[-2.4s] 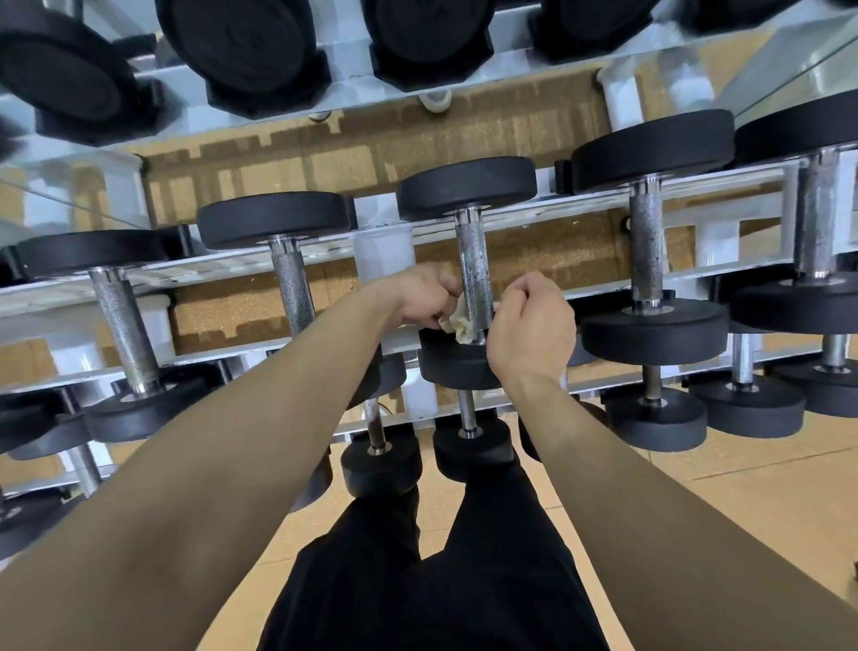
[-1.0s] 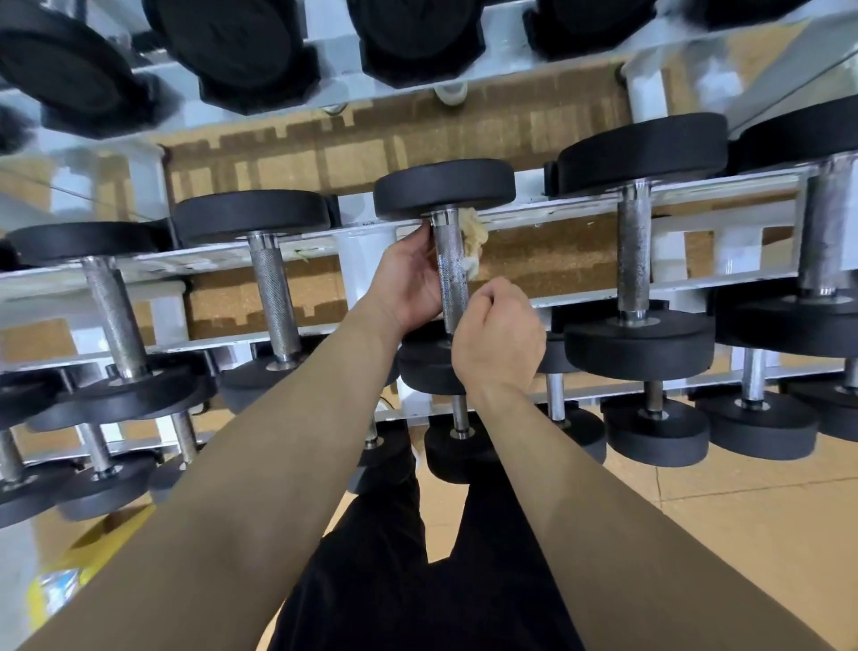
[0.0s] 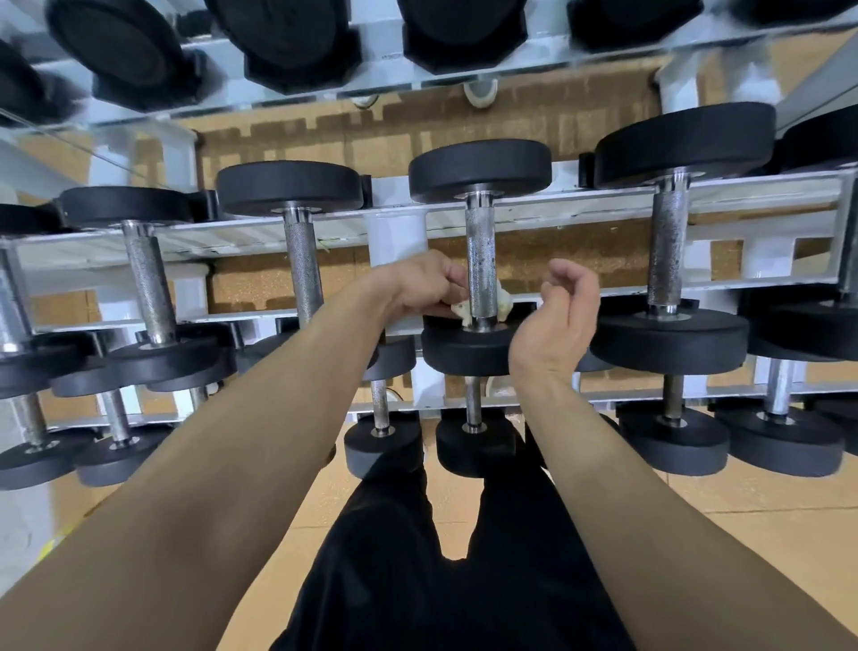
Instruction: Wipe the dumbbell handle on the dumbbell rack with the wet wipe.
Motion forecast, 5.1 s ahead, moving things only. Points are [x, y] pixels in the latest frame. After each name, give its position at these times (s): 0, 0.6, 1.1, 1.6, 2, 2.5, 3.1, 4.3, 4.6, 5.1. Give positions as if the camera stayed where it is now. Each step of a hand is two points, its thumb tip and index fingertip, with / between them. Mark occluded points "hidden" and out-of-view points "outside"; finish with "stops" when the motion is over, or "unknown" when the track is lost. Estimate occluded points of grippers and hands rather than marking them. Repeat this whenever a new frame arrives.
white wet wipe: [483, 305] [466, 284] [465, 215] [486, 252] [485, 262] [515, 328] [669, 396] [701, 247] [669, 237] [650, 238]
left hand: [455, 300]/[471, 305] [446, 285]/[470, 281] [458, 212]/[453, 205] [478, 243]/[476, 247] [498, 284]/[488, 286] [521, 331]/[513, 336] [627, 397]/[621, 383] [632, 237]/[630, 236] [612, 233]/[599, 235] [597, 261]/[591, 250]
right hand: [553, 293]/[549, 268] [543, 308]/[533, 292] [540, 311]/[523, 299] [534, 311]/[518, 302] [530, 308]/[516, 305] [542, 302]/[514, 297] [728, 380]/[680, 363] [780, 209]/[741, 217] [731, 188]/[734, 216] [629, 216]/[653, 217]

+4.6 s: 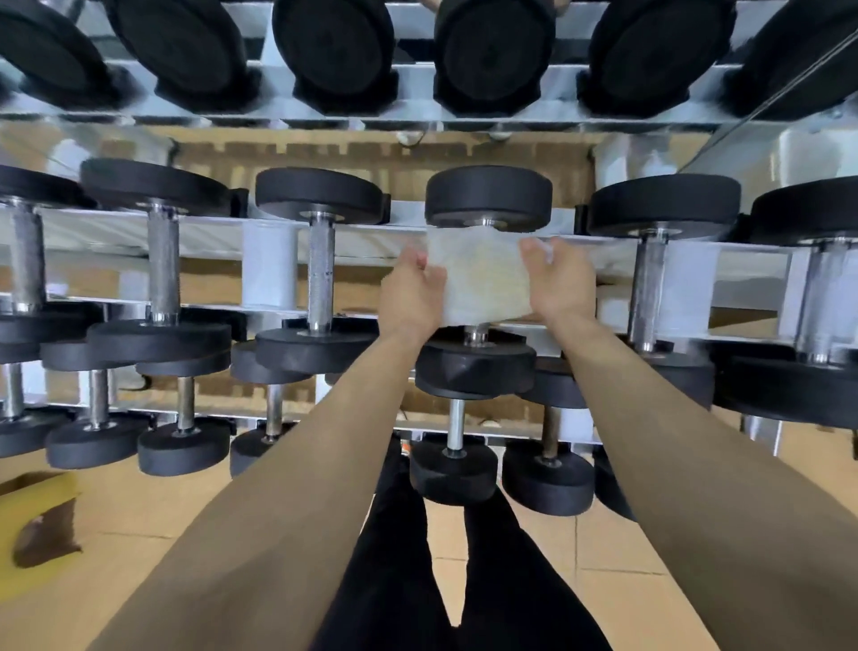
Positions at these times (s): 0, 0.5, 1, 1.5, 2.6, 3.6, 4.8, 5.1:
white wet wipe: [483, 275] [465, 273] [470, 280] [472, 287] [479, 291] [475, 309] [494, 294] [491, 300]
left hand: [433, 265]/[430, 266] [414, 287]/[411, 277] [412, 278]/[423, 280] [411, 282]/[423, 281] [412, 283]/[427, 286] [476, 272]/[458, 287] [518, 286]/[528, 290] [516, 270]/[519, 279]
right hand: [530, 240]/[533, 264] [433, 250]/[481, 258] [446, 258]/[434, 254] [448, 235]/[462, 244] [451, 244]/[466, 248] [454, 249]/[454, 269] [553, 308]/[566, 297] [553, 312]/[558, 294]

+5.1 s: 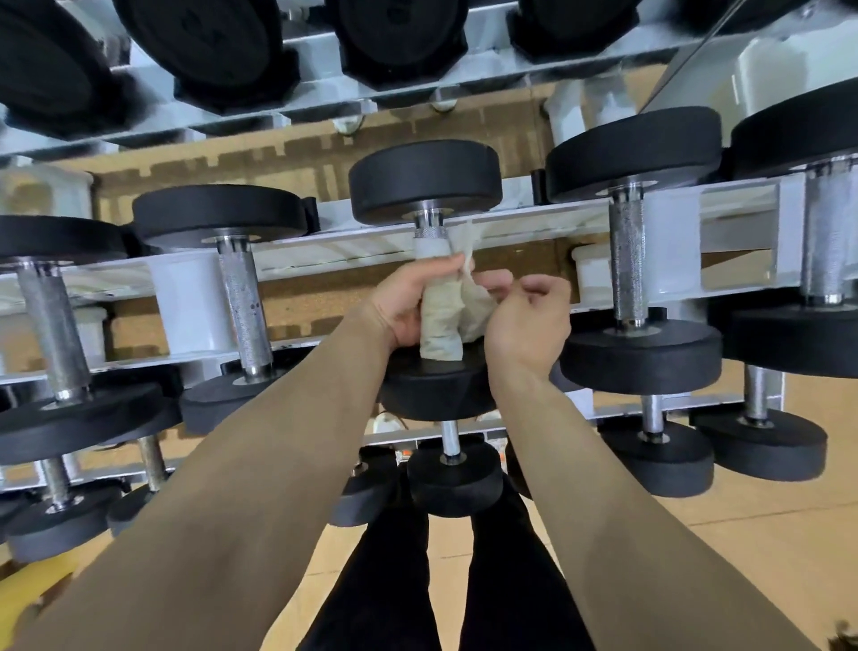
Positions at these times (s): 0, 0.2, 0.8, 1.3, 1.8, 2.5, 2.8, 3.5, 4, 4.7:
white wet wipe: [449, 302] [436, 315] [454, 310] [441, 307] [445, 281] [441, 285] [438, 284] [448, 297] [443, 292] [458, 299]
left hand: [472, 261]/[477, 273] [475, 244]/[454, 276] [482, 256]/[464, 268] [476, 298]/[457, 307] [482, 232]/[459, 242] [468, 323]/[458, 319] [464, 325]/[455, 313] [479, 321]/[480, 315] [457, 326]/[449, 308] [465, 296]/[449, 280]
right hand: [524, 302]/[526, 279] [525, 300]/[526, 279] [502, 309]/[494, 299] [513, 311]/[500, 301] [510, 310]/[497, 301] [507, 310]/[485, 308] [506, 311]/[486, 311] [511, 306]/[492, 305] stops

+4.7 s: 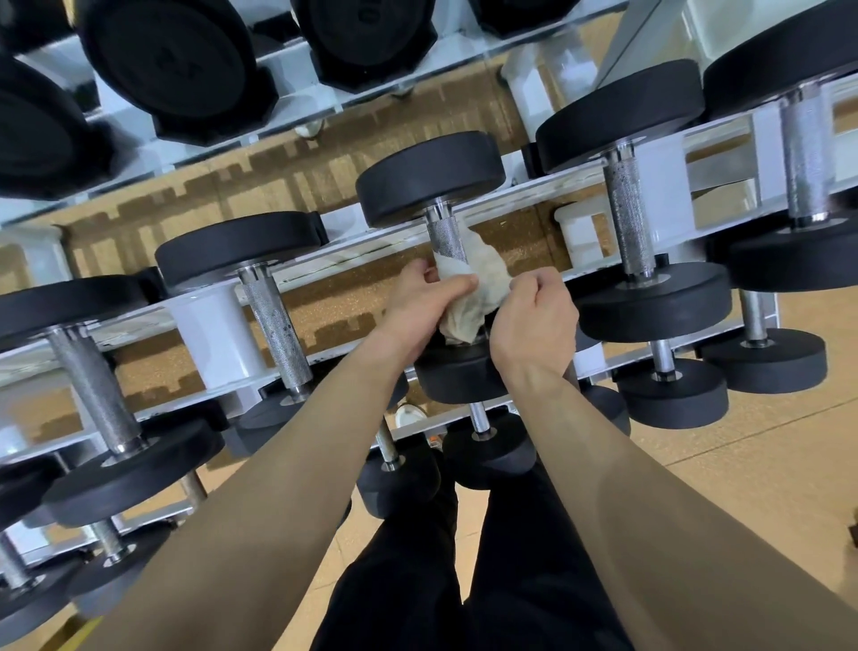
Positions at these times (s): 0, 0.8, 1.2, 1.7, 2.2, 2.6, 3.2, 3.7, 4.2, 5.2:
white wet wipe: [475, 286] [471, 307] [470, 292] [437, 314] [439, 314] [466, 299] [444, 280] [459, 277] [453, 265] [454, 279]
left hand: [484, 282]/[461, 269] [494, 261]/[483, 277] [494, 244]/[483, 257] [449, 316]/[447, 309] [423, 279]/[450, 281] [417, 309]/[430, 281] [385, 291]/[395, 286] [415, 263]/[413, 269] [400, 243]/[398, 253] [405, 260]/[398, 251]
right hand: [533, 284]/[509, 287] [533, 281]/[508, 289] [528, 284]/[505, 294] [529, 285]/[505, 299] [514, 273]/[483, 272] [497, 250]/[499, 268] [508, 259]/[495, 237] [473, 240]/[481, 258] [492, 232]/[489, 231] [504, 250]/[490, 241]

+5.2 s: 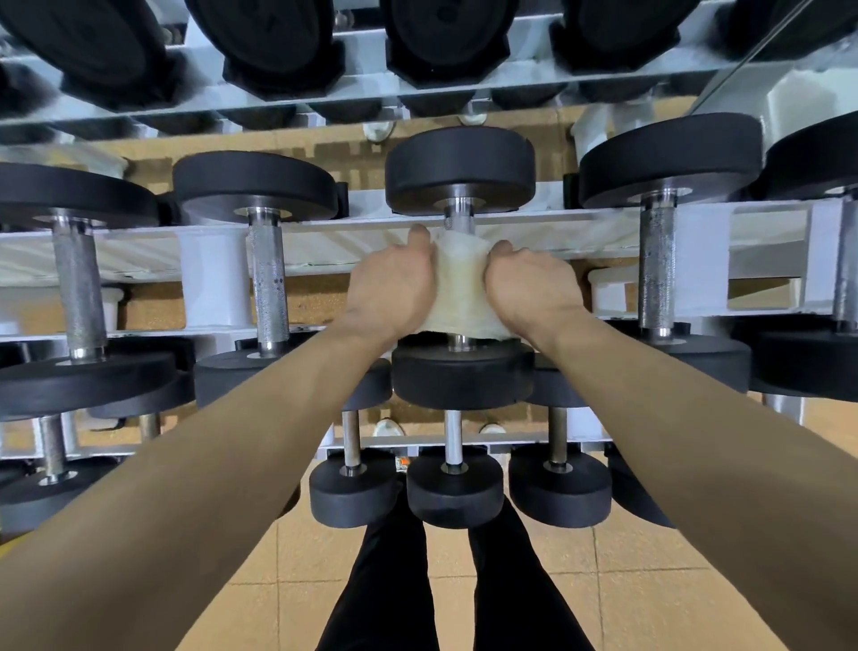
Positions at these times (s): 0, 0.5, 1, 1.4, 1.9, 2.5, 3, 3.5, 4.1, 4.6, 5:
white wet wipe: [461, 285] [454, 270] [600, 311] [700, 356] [733, 339] [666, 250] [625, 236] [636, 254] [631, 258] [640, 253] [644, 251]
left hand: [417, 251]/[414, 242] [392, 243]/[391, 248] [525, 283]/[558, 331] [592, 296]/[619, 333] [630, 283]/[647, 300] [580, 212]/[575, 226] [591, 289]/[587, 276] [604, 274]/[612, 273] [609, 267]/[622, 272] [611, 263]/[618, 275] [628, 258]/[618, 273]
right hand: [519, 270]/[508, 259] [528, 259]/[515, 246] [686, 251]/[647, 261] [852, 280]/[845, 287] outside/[845, 300] [740, 214]/[735, 225] [624, 237]/[616, 246] [624, 223]/[607, 235] [608, 209]/[600, 217] [607, 286]/[602, 288] [611, 209]/[633, 215]

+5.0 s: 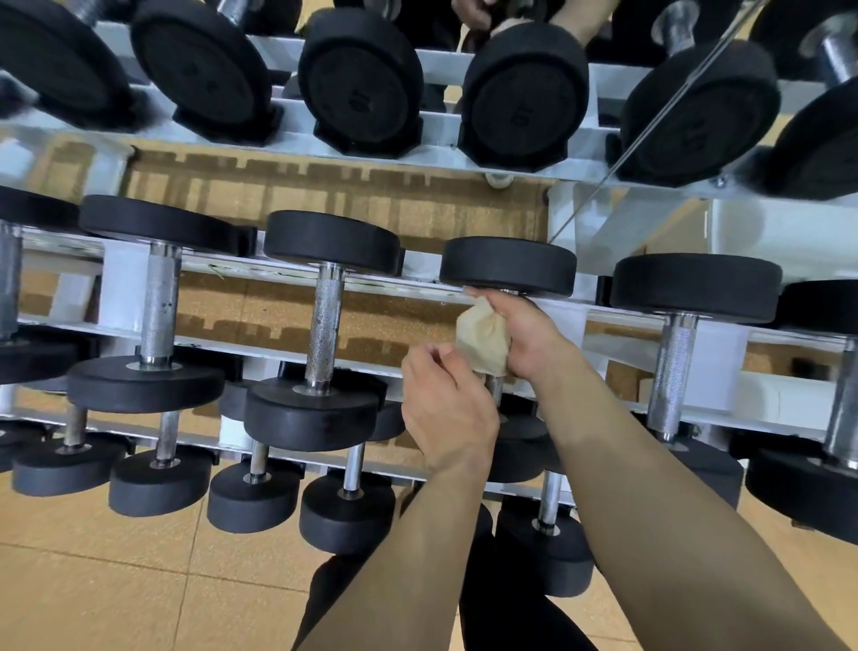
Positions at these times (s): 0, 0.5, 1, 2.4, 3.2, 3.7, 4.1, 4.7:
white wet wipe: [484, 337] [494, 341] [532, 364] [479, 355] [481, 352] [489, 367] [473, 364] [494, 370]
left hand: [443, 345]/[448, 353] [447, 339]/[453, 354] [474, 344]/[457, 339] [428, 359]/[430, 355] [429, 356]/[440, 359] stops
right hand: [469, 294]/[472, 306] [457, 356]/[461, 366] [546, 354]/[539, 351] [462, 328]/[483, 335] [464, 334]/[480, 340] [465, 315]/[470, 326] [458, 323]/[474, 325] [461, 325]/[480, 336]

